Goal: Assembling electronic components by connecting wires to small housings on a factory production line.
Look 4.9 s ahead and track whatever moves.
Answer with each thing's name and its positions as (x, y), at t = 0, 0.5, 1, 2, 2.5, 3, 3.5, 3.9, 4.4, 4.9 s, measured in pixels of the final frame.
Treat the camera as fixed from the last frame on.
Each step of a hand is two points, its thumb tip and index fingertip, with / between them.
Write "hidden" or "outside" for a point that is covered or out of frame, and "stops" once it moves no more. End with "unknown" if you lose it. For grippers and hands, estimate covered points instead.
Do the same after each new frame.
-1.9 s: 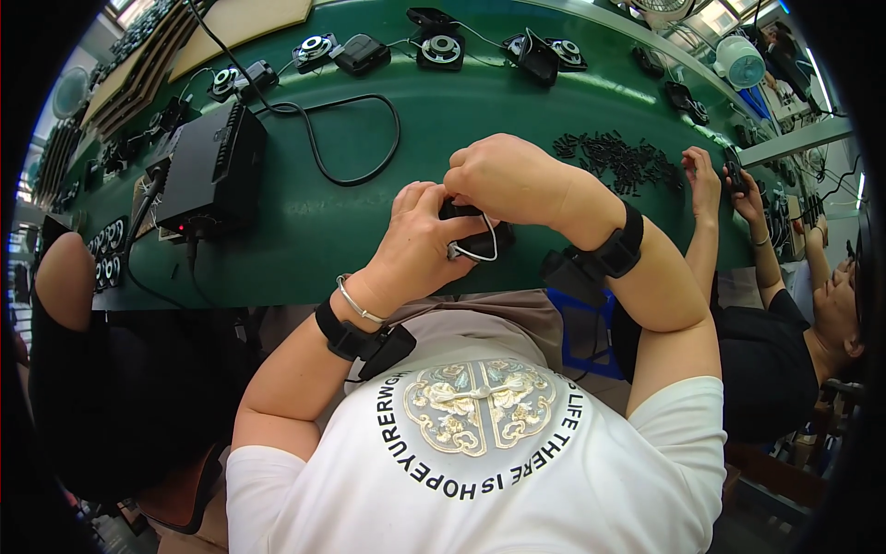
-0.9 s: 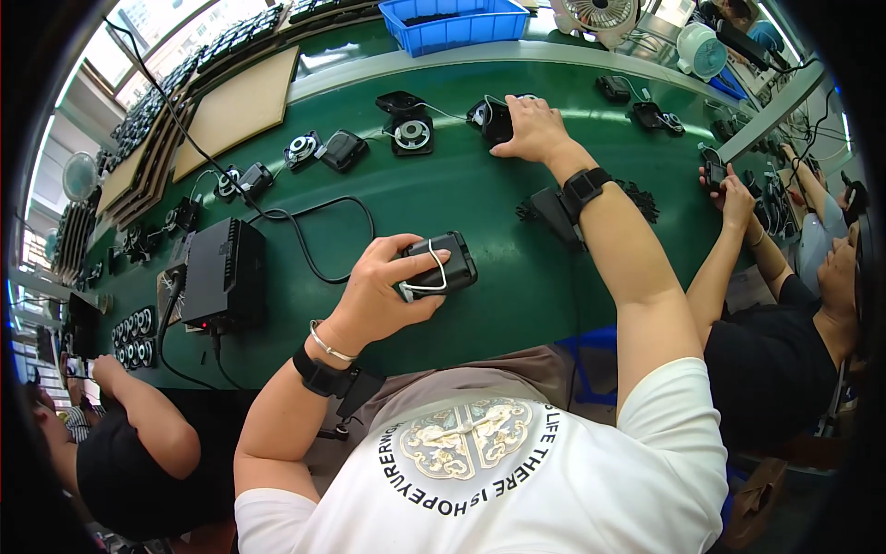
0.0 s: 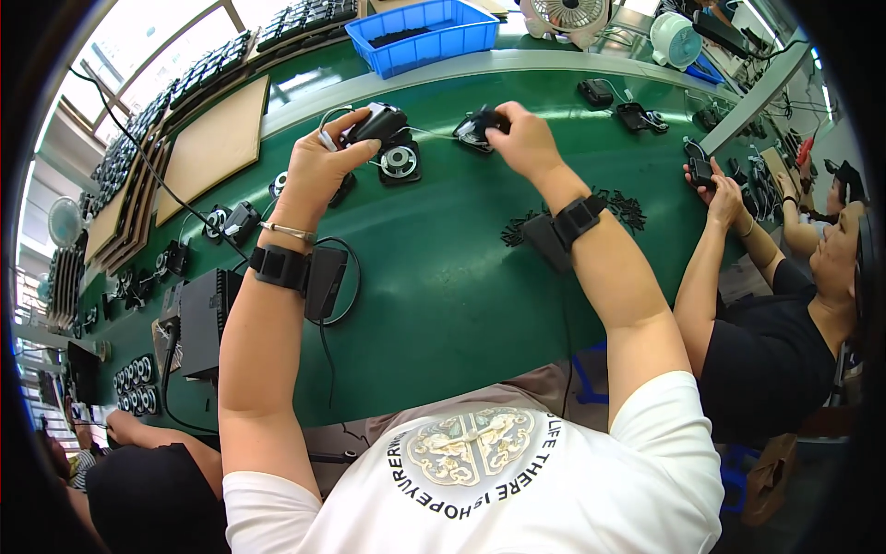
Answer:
black speaker housing with white wire: (377, 127) (381, 104) (384, 86) (413, 91) (481, 120) (480, 125) (491, 159) stops
black speaker housing with white wire: (377, 129) (377, 129) (377, 129) (399, 258) (395, 254) (393, 248) (390, 241) (390, 249) (391, 262) (391, 262)
square speaker with silver magnet: (471, 133) (471, 133) (482, 128) (436, 250) (459, 309) (467, 305) (465, 310) (467, 312) stops
black speaker housing with white wire: (491, 123) (484, 85) stops
right hand: (489, 131)/(494, 111) (486, 103)/(493, 69) (503, 152)/(466, 125) (431, 281)/(404, 224) (458, 335)/(436, 275) (466, 329)/(452, 264) (466, 328)/(453, 267) (405, 351)/(389, 307) (389, 386)/(378, 368) (391, 389)/(377, 372)

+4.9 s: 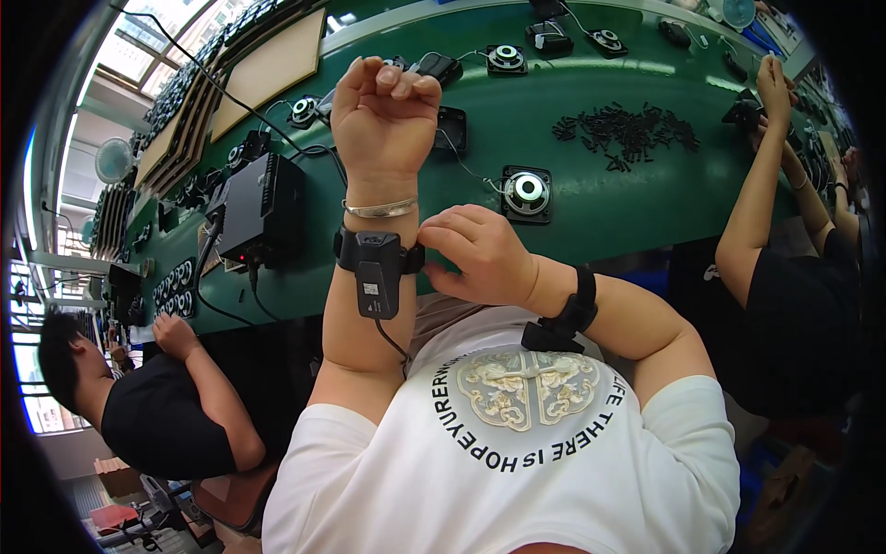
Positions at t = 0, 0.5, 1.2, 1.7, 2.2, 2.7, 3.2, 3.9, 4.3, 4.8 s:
black speaker housing with white wire: (448, 132) (451, 125) (486, 155) (497, 163) (511, 200) (526, 201) (523, 204) (497, 211) stops
square speaker with silver magnet: (526, 193) (522, 189) (483, 200) (483, 200) hidden hidden hidden hidden hidden hidden
left hand: (345, 67)/(367, 62) (446, 138)/(421, 131) (453, 135)/(456, 125) (479, 139)/(480, 122) (494, 177)/(498, 155) (507, 229)/(520, 143) (503, 227)/(514, 136) (500, 244)/(506, 199) (493, 249)/(501, 203) (494, 251)/(505, 204)
right hand: (436, 271)/(423, 243) (532, 222)/(534, 160) (514, 179)/(505, 126) (505, 198)/(497, 126) (509, 219)/(510, 162) (528, 226)/(529, 166) (528, 229)/(525, 174) (506, 235)/(511, 182) (577, 138)/(578, 132) (552, 159)/(556, 155)

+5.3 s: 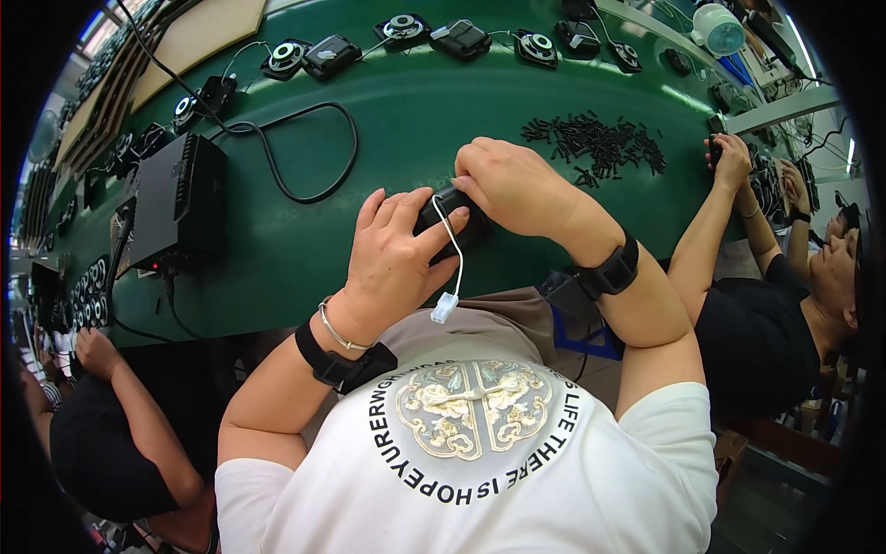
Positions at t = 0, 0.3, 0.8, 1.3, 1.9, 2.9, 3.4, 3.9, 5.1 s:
right hand: (457, 181)/(469, 176) (498, 142)/(493, 134) (529, 198)/(516, 168) (545, 230)/(545, 205) (551, 225)/(562, 214) (504, 210)/(516, 204) (555, 207)/(560, 207) (457, 250)/(463, 245) (476, 144)/(479, 141)

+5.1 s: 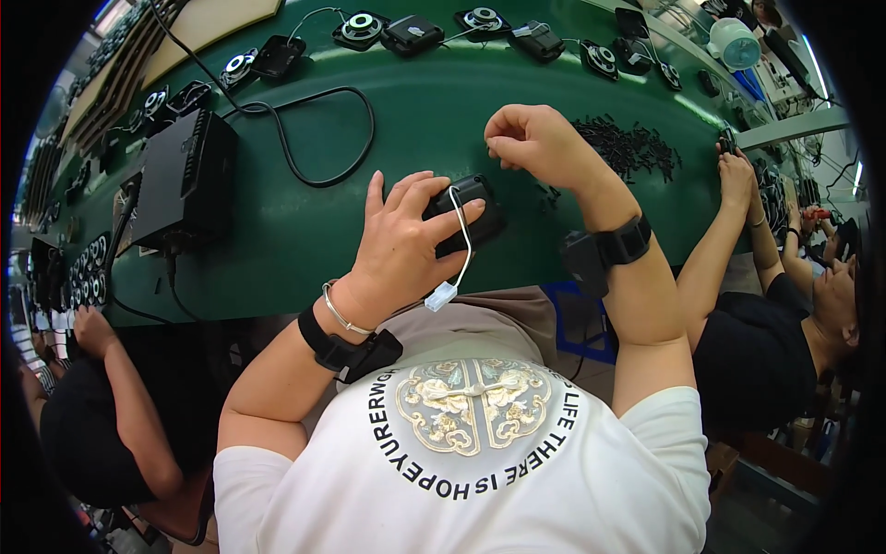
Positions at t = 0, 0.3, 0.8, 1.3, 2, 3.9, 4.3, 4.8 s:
black speaker housing with white wire: (464, 215) (468, 221) (464, 223) (466, 216) (447, 14) (604, 38) stops
black speaker housing with white wire: (537, 42) (537, 42) (537, 42) (537, 42) (537, 42) (610, 36) (541, 61) (429, 177)
square speaker with silver magnet: (598, 58) (598, 58) (598, 58) (598, 58) (616, 59) (588, 99) (557, 115) (436, 215)
left hand: (456, 253)/(478, 210) (461, 256)/(482, 216) (459, 257)/(478, 219) (451, 255)/(473, 208) (403, 74)/(418, 14) (544, 29)/(555, 30) (497, 50)/(497, 44) (380, 161)/(391, 138)
right hand: (492, 139)/(495, 136) (448, 189)/(445, 185) (446, 197)/(443, 191) (472, 125)/(472, 105) (606, 69)/(590, 36) (564, 136)/(569, 83) (543, 146)/(552, 90) (431, 243)/(438, 168)

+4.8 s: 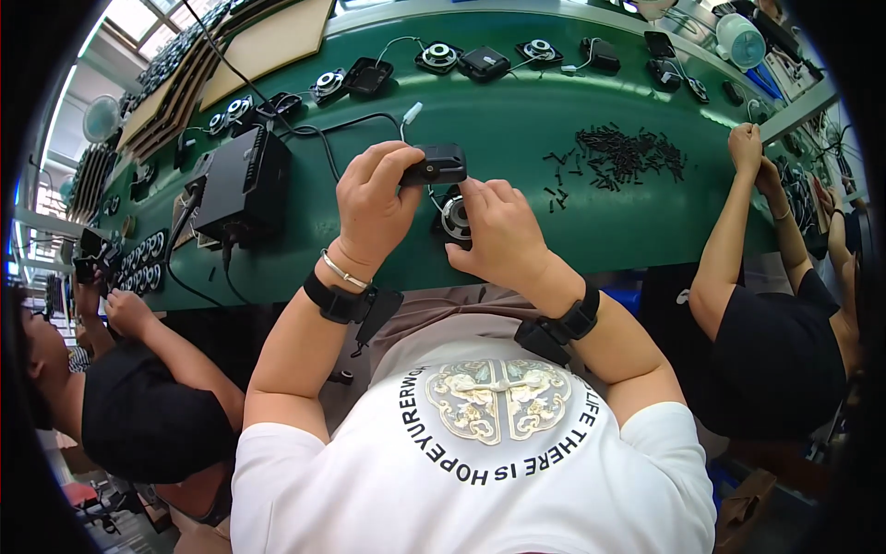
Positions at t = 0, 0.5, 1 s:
black speaker housing with white wire: (435, 166) (468, 189) (460, 208)
square speaker with silver magnet: (458, 217) (444, 235) (444, 235)
left hand: (410, 172)/(416, 152) (438, 200)/(450, 182) (439, 163)/(437, 148)
right hand: (458, 246)/(461, 180) (458, 226)/(466, 151) (456, 236)/(471, 172)

